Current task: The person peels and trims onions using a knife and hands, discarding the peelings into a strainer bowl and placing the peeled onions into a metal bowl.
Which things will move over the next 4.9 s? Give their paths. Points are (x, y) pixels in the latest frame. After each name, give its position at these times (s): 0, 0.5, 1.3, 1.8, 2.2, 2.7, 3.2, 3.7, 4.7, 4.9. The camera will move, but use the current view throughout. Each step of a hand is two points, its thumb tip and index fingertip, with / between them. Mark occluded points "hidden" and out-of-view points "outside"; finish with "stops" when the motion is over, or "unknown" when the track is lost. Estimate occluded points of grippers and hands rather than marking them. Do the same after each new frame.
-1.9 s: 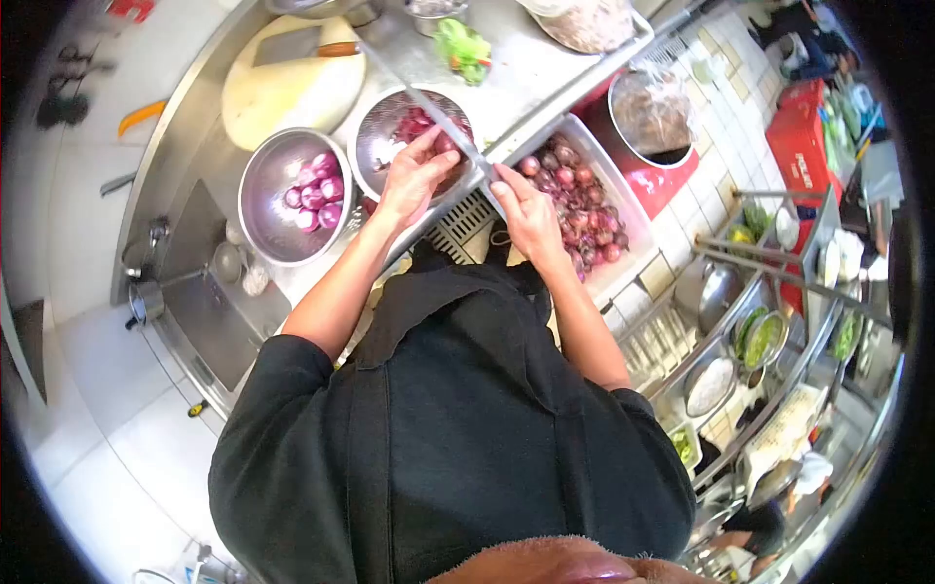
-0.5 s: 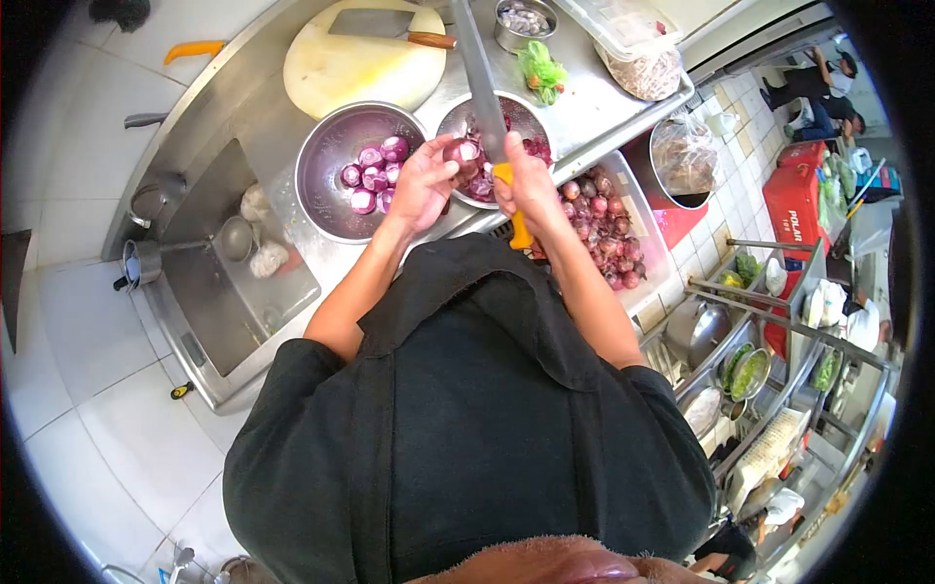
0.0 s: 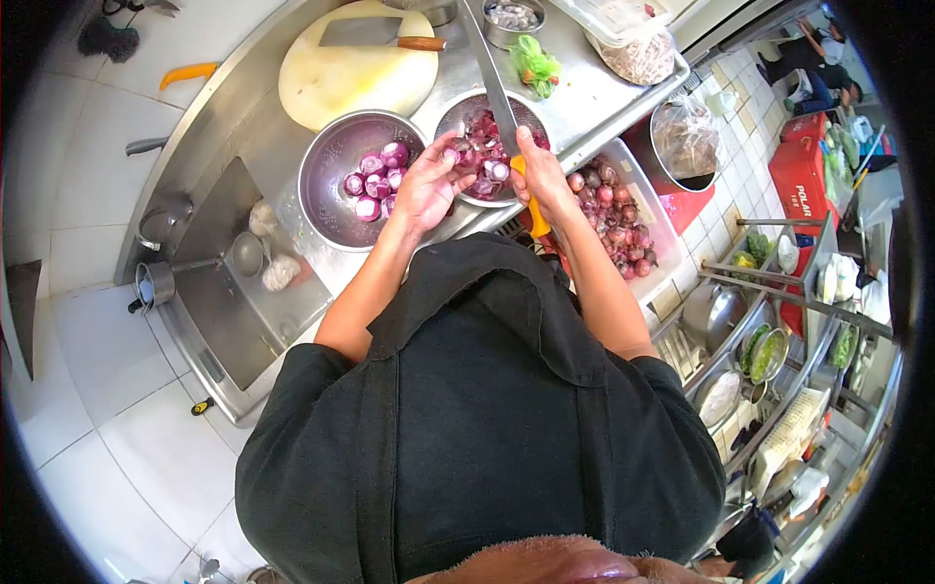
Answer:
long knife with yellow handle: (503, 114) (447, 122) (455, 119) (492, 119) (491, 122) (433, 128) (434, 133) (431, 131) (502, 110) (501, 113)
left hand: (451, 160)/(458, 137) (453, 144)/(450, 120) (481, 166)/(472, 136) (452, 161)/(466, 137) (433, 146)/(453, 133) (446, 148)/(461, 143) (454, 156)/(465, 146) (456, 155)/(468, 147) (458, 174)/(470, 145) (457, 171)/(466, 142)
right hand: (521, 130)/(512, 167) (486, 169)/(491, 151) (483, 157)/(491, 152) (516, 135)/(505, 172) (508, 143)/(502, 168) (475, 168)/(484, 139) (476, 168)/(477, 151) (477, 173)/(478, 150) (520, 132)/(514, 168) (515, 140)/(509, 159)

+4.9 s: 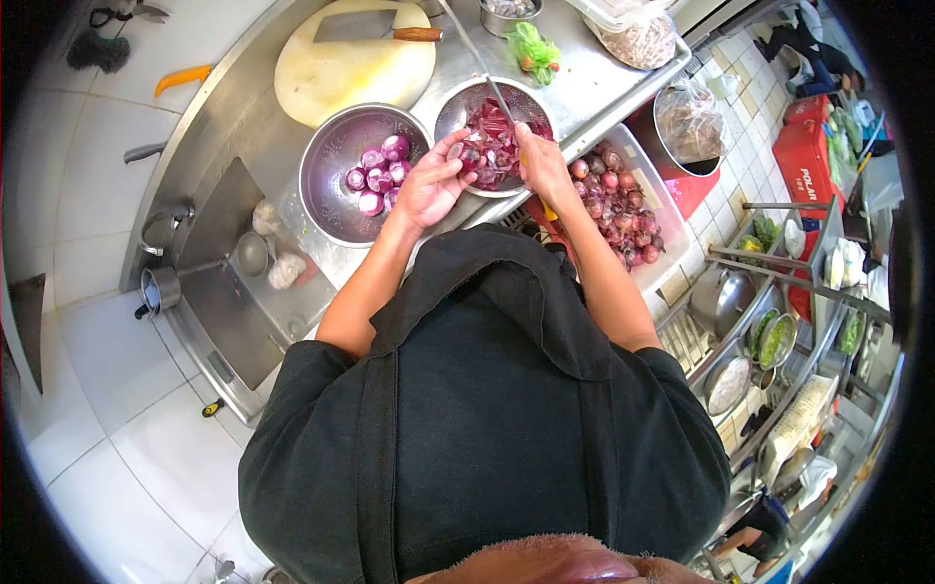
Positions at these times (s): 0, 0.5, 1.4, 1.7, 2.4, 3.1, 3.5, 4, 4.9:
long knife with yellow handle: (501, 102) (431, 132) (489, 106) (503, 101) (412, 137) (479, 121) (491, 126) (675, 217) (672, 246)
small red onion: (463, 156) (456, 155) (446, 146) (428, 139) (430, 161) (350, 145) (417, 149) hidden hidden
left hand: (459, 162)/(467, 133) (465, 153)/(464, 131) (446, 163)/(450, 127) (425, 152)/(425, 124) (446, 166)/(440, 137) (365, 155)/(348, 129) (422, 152)/(417, 128) (593, 232)/(596, 223) (606, 223)/(610, 208)
right hand: (517, 128)/(512, 148) (486, 170)/(487, 146) (511, 129)/(510, 165) (525, 126)/(522, 166) (464, 176)/(465, 147) (492, 164)/(513, 151) (509, 169)/(511, 149) (660, 243)/(656, 241) (659, 265)/(656, 268)

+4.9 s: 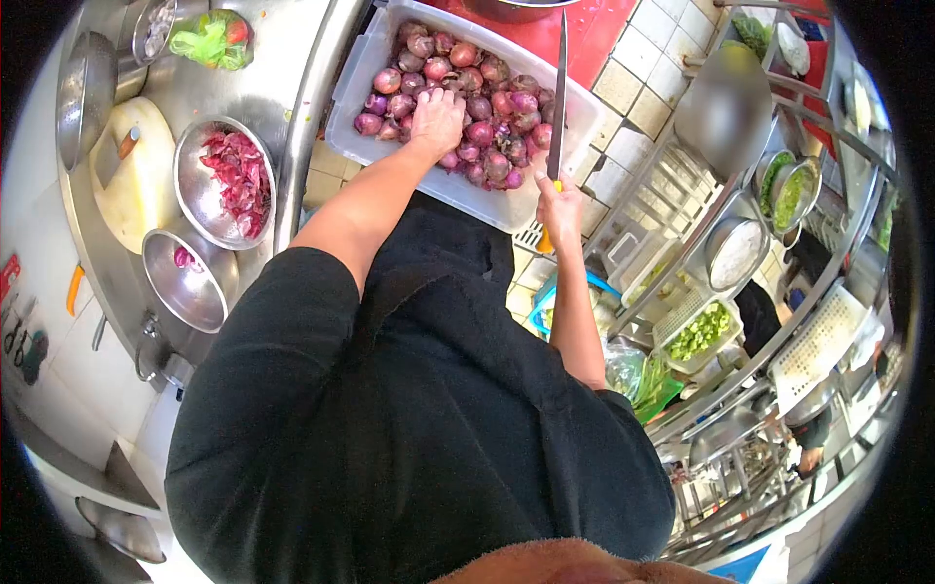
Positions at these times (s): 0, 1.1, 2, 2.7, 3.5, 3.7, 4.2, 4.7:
long knife with yellow handle: (558, 131) (159, 289) (143, 287) (149, 268) (167, 231) (163, 255) (170, 265) (166, 287)
red onion: (441, 109) (178, 293) (171, 301) (174, 272) (175, 273) (175, 265) (180, 278) (193, 283)
left hand: (456, 127)/(455, 104) (187, 297)/(172, 272) (186, 308)/(160, 285) (186, 288)/(168, 251) (183, 286)/(164, 258) (172, 272)/(162, 252) (185, 279)/(171, 258) (192, 286)/(192, 263)
right hand: (538, 172)/(539, 173) (202, 313)/(196, 270) (181, 319)/(174, 271) (164, 270)/(201, 295) (183, 243)/(215, 251) (191, 279)/(190, 234) (206, 293)/(212, 250) (202, 306)/(192, 262)

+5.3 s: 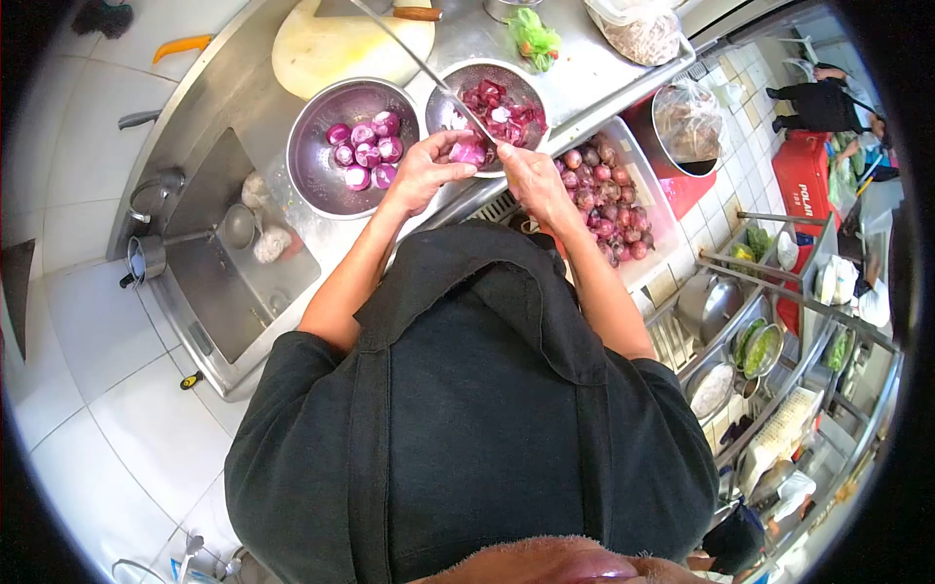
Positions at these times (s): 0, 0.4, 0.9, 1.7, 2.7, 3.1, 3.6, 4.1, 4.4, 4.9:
long knife with yellow handle: (460, 105) (470, 97) (448, 116) (479, 86) (470, 98) (467, 90) (472, 85) (460, 88) (434, 108) (463, 96)
red onion: (466, 152) (461, 139) (453, 138) (439, 131) (451, 139) (443, 126) (456, 132) (454, 129) (454, 140) (460, 141)
left hand: (474, 168)/(475, 135) (469, 152)/(466, 129) (469, 149)/(465, 121) (438, 131)/(441, 106) (460, 155)/(458, 118) (442, 129)/(448, 110) (450, 143)/(459, 111) (450, 129)/(458, 109) (457, 126)/(467, 113) (455, 140)/(468, 123)
right hand: (503, 145)/(498, 167) (508, 142)/(512, 121) (489, 147)/(485, 145) (505, 117)/(498, 105) (503, 132)/(496, 166) (499, 131)/(499, 117) (503, 124)/(491, 120) (497, 128)/(496, 110) (485, 145)/(484, 121) (505, 127)/(512, 164)

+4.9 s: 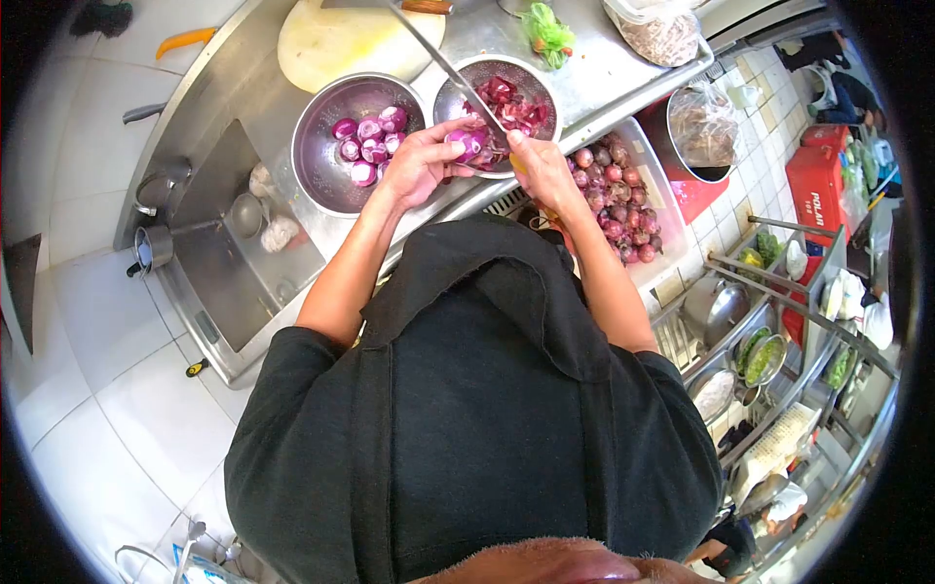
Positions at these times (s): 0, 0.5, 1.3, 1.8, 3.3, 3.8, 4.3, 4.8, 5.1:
long knife with yellow handle: (470, 98) (466, 118) (501, 92) (544, 110) (652, 256) (595, 153) (462, 134) (465, 124) (469, 108)
red onion: (466, 145) (457, 132) (443, 122) (362, 119) hidden hidden hidden hidden hidden
red onion: hidden hidden hidden hidden (596, 210) (559, 138) (450, 128) (461, 124) (466, 128)
left hand: (461, 143)/(476, 125) (469, 143)/(469, 116) (447, 134)/(443, 103) (382, 121)/(358, 105) (595, 222)/(596, 210) (569, 133)/(565, 121) (457, 127)/(462, 124) (471, 134)/(472, 114) (486, 135)/(477, 111)
right hand: (513, 131)/(519, 169) (497, 146)/(501, 115) (522, 120)/(521, 159) (560, 143)/(550, 140) (650, 277)/(634, 289) (612, 185)/(600, 176) (512, 176)/(518, 156) (509, 165)/(513, 152) (500, 140)/(500, 128)

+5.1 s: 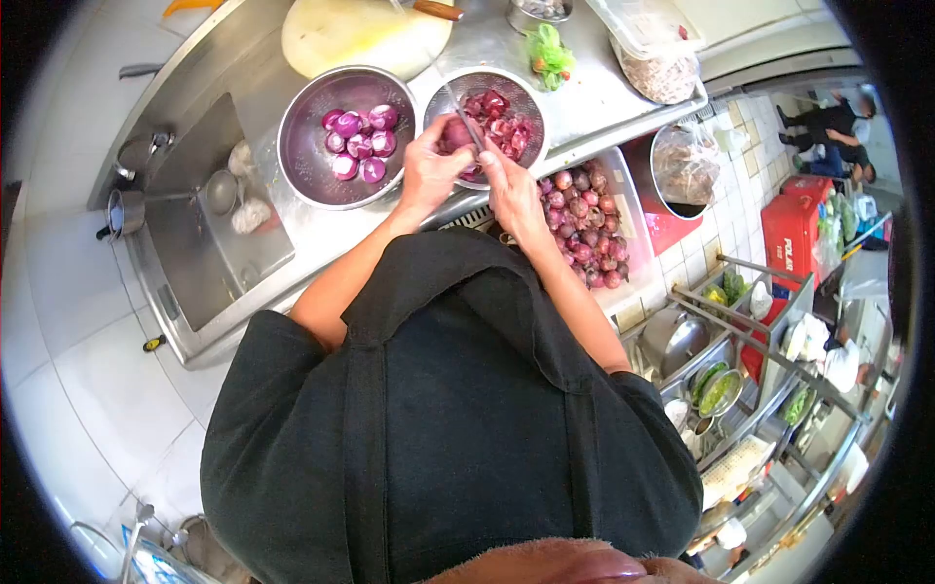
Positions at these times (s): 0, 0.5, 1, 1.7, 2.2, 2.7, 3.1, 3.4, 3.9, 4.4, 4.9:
long knife with yellow handle: (463, 117) (502, 115) (504, 116) (458, 131) (454, 119) (475, 115) (416, 128) (466, 99) (493, 96) (500, 99) (527, 101)
red onion: (457, 136) (461, 141) (461, 138) (439, 129) (452, 142) (447, 141) (445, 152) (460, 151) (452, 140) (461, 136) (460, 135)
left hand: (476, 146)/(470, 121) (458, 151)/(461, 119) (450, 141)/(455, 120) (446, 126)/(453, 114) (466, 154)/(465, 127) (451, 148)/(457, 136) (457, 155)/(463, 148) (466, 163)/(464, 132) (451, 154)/(455, 122) (468, 150)/(467, 115) (469, 147)/(469, 115)
right hand: (489, 153)/(490, 141) (526, 129)/(504, 171) (525, 132)/(500, 160) (489, 178)/(497, 163) (483, 165)/(485, 154) (497, 150)/(498, 129) (469, 171)/(474, 144) (497, 143)/(493, 171) (511, 128)/(501, 161) (522, 126)/(508, 166) (545, 119)/(526, 156)

